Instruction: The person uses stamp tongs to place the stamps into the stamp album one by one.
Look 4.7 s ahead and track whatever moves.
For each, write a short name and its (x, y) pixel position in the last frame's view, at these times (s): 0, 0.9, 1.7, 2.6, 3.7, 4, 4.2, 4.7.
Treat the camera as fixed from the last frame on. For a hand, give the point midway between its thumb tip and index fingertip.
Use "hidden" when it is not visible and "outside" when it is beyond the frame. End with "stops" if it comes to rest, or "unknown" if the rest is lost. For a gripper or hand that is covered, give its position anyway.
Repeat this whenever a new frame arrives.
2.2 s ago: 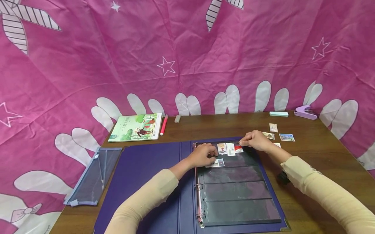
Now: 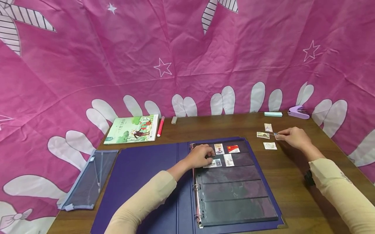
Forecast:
metal stamp tongs: (277, 135) (292, 137) (289, 132) (249, 147) (247, 149) stops
blue landscape stamp: (280, 137) (281, 137) (279, 132) (239, 151) (242, 156) stops
right hand: (275, 135) (293, 136) (286, 130) (249, 147) (247, 149) stops

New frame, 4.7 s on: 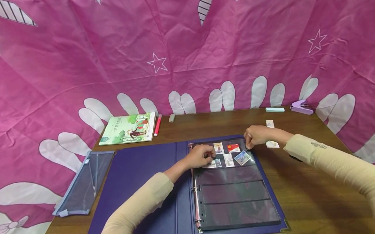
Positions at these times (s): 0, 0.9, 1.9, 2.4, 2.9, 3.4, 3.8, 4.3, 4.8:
metal stamp tongs: (247, 150) (245, 150) (247, 139) (247, 149) (247, 151) (246, 152) stops
blue landscape stamp: (243, 158) (243, 159) (239, 144) (243, 157) (244, 159) (243, 159) stops
right hand: (248, 149) (246, 150) (247, 139) (250, 148) (250, 150) (245, 152) stops

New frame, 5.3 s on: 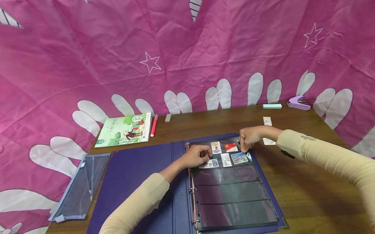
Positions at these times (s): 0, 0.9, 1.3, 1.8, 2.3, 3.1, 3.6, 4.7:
metal stamp tongs: (244, 152) (245, 145) (265, 132) (280, 137) (281, 139) (281, 138) (255, 136) (220, 164)
pale green-white stamp: (269, 141) (269, 141) (269, 141) (269, 141) (269, 141) (270, 138) (243, 136) (210, 167)
left hand: (207, 158) (208, 158) (209, 158) (205, 176) (205, 181) (207, 180) (206, 183) (204, 171)
right hand: (242, 152) (246, 144) (265, 134) (279, 138) (281, 142) (282, 138) (256, 138) (222, 164)

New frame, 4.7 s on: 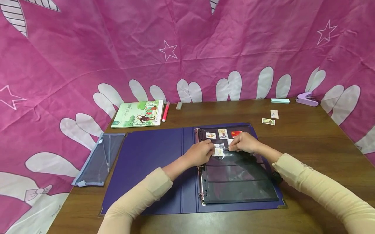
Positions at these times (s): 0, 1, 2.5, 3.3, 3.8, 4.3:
metal stamp tongs: (227, 150) (226, 154) (280, 123) (279, 124) (254, 125) (242, 147)
pale green-white stamp: (217, 151) (216, 158) (218, 161) stops
olive mountain stamp: (268, 122) (268, 122) (268, 122) (268, 122) (243, 125) (231, 150)
right hand: (228, 150) (227, 154) (283, 124) (280, 124) (256, 126) (243, 147)

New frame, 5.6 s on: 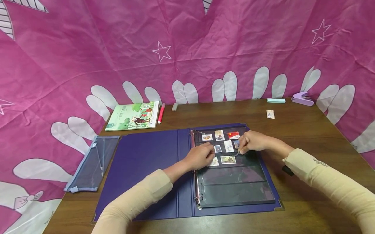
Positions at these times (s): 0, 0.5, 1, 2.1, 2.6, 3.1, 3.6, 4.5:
metal stamp tongs: (238, 154) (244, 136) (281, 114) (277, 113) (258, 121) (250, 142) (253, 151) hidden
beige upright stamp: (270, 114) (270, 114) (270, 114) (270, 115) (250, 124) (242, 147) (246, 158) hidden
right hand: (239, 154) (245, 137) (283, 115) (278, 113) (259, 122) (250, 144) (253, 151) unknown

